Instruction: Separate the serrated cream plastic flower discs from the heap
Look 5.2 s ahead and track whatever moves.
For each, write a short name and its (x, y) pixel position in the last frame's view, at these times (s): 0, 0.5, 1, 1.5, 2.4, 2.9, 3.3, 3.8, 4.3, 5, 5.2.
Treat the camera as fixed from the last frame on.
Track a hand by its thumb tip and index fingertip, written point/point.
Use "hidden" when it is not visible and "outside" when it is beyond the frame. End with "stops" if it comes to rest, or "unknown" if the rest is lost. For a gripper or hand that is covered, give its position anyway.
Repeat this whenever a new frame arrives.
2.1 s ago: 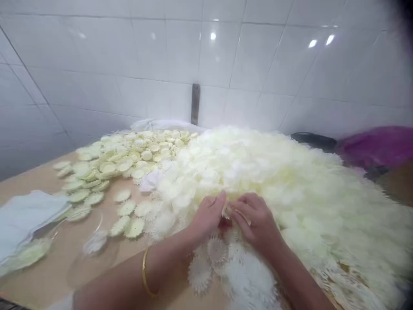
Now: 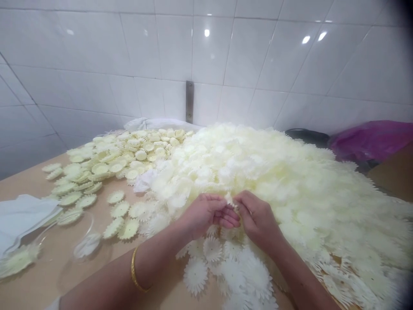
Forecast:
small stack of serrated cream flower discs: (230, 201) (231, 202) (232, 208) (232, 197) (228, 206) (229, 209) (228, 210) (229, 208) (230, 209) (229, 198) (225, 195)
left hand: (232, 201)/(236, 213) (233, 202)/(234, 212) (234, 204)/(235, 213) (234, 199)/(233, 205) (231, 207)/(232, 212) (230, 207)/(230, 214) (230, 202)/(228, 214) (230, 202)/(231, 214) (229, 206)/(230, 220) (227, 199)/(227, 212) (221, 194)/(219, 207)
right hand: (238, 202)/(235, 211) (238, 199)/(238, 210) (236, 204)/(229, 209) (241, 199)/(234, 201) (233, 207)/(228, 214) (235, 207)/(232, 215) (234, 208)/(230, 215) (235, 204)/(231, 213) (233, 208)/(232, 215) (253, 197)/(251, 202) (276, 189)/(270, 195)

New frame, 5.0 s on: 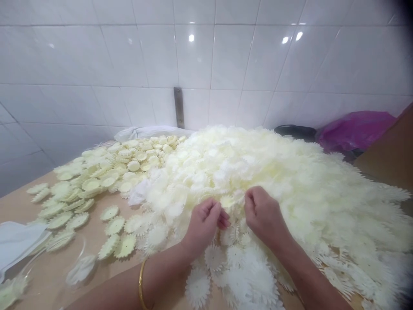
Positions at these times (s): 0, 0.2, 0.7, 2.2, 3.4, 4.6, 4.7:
small stack of serrated cream flower discs: (226, 202) (222, 200) (227, 211) (225, 203) (232, 209) (227, 209) (227, 209)
left hand: (223, 204)/(225, 217) (218, 199)/(217, 212) (222, 204)/(223, 217) (222, 205)/(224, 216) (228, 210)/(227, 219) stops
right hand: (250, 198)/(248, 204) (270, 188)/(266, 195) (235, 206)/(231, 213) (254, 196)/(251, 201) (239, 201)/(232, 202) (234, 209)/(230, 217) (234, 210)/(230, 218)

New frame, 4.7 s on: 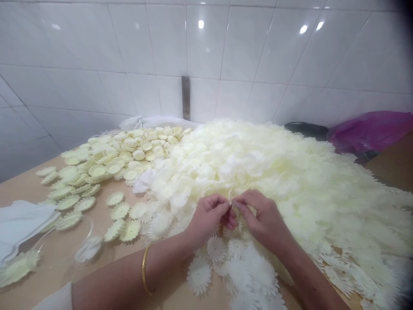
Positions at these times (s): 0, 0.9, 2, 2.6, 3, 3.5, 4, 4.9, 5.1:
small stack of serrated cream flower discs: (231, 202) (234, 205) (234, 203) (233, 204) (234, 210) (234, 201) (234, 204) (231, 200) (231, 199)
left hand: (234, 203)/(233, 211) (238, 206)/(238, 213) (239, 206)/(238, 214) (236, 206)/(235, 213) (230, 211)/(232, 216) (232, 202)/(231, 211) (236, 201)/(237, 212) stops
right hand: (238, 203)/(234, 211) (238, 205)/(236, 211) (240, 204)/(237, 213) (239, 205)/(237, 215) (247, 198)/(245, 204) (274, 185)/(271, 189) (239, 201)/(237, 209) (234, 202)/(240, 210) (255, 187)/(259, 199)

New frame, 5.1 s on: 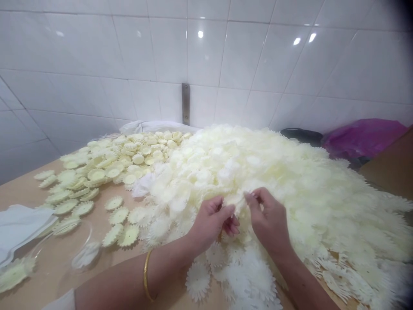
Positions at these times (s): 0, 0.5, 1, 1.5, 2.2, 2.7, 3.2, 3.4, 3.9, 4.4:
small stack of serrated cream flower discs: (230, 203) (225, 208) (233, 208) (231, 207) (228, 218) (228, 220) (227, 216) (225, 214) (230, 211) (228, 208)
single serrated cream flower disc: (243, 197) (255, 191) hidden hidden hidden hidden hidden hidden hidden hidden
left hand: (236, 206)/(230, 215) (232, 211)/(232, 203) (234, 206)/(233, 213) (232, 206)/(230, 213) (231, 204)/(226, 218) (230, 205)/(238, 211) (233, 207)/(229, 205) (229, 201)/(227, 208) (232, 205)/(230, 213) (230, 202)/(225, 217)
right hand: (253, 191)/(256, 203) (254, 193)/(259, 201) (251, 204)/(240, 203) (248, 202)/(239, 198) (231, 212)/(230, 217) (261, 191)/(262, 183) (246, 199)/(244, 206) (236, 206)/(232, 208) (233, 205)/(235, 215) (236, 203)/(234, 206)

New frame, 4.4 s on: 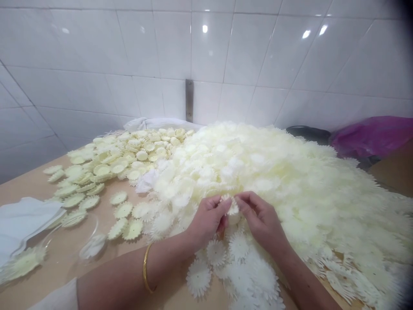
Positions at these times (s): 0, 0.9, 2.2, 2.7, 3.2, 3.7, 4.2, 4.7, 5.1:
right hand: (239, 201)/(236, 204) (244, 198)/(240, 197) (246, 202)/(245, 207) (237, 207)/(233, 212) (233, 211)/(232, 220) (243, 209)/(242, 218) (276, 187)/(279, 199) (242, 206)/(235, 212) (237, 210)/(232, 218)

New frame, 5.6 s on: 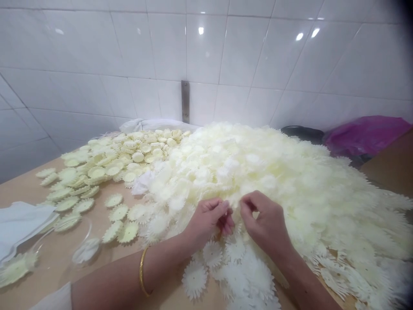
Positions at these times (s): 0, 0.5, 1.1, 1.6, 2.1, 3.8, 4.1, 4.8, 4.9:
small stack of serrated cream flower discs: (232, 204) (227, 202) (231, 205) (230, 206) (226, 211) hidden hidden hidden hidden
large heap of cream flower discs: (266, 187) (266, 187) (266, 187) (266, 187) (266, 187) (253, 182) (243, 176) (263, 166) (264, 167)
left hand: (230, 202)/(230, 217) (229, 203)/(228, 216) (232, 204)/(231, 211) (228, 205)/(226, 219) (229, 202)/(218, 214) unknown
right hand: (245, 204)/(243, 211) (250, 192)/(253, 204) (243, 206)/(238, 212) (241, 207)/(233, 207) (233, 210)/(230, 217) (283, 198)/(283, 184) (299, 230)/(330, 205) (266, 187)/(279, 176) (266, 186)/(278, 177)

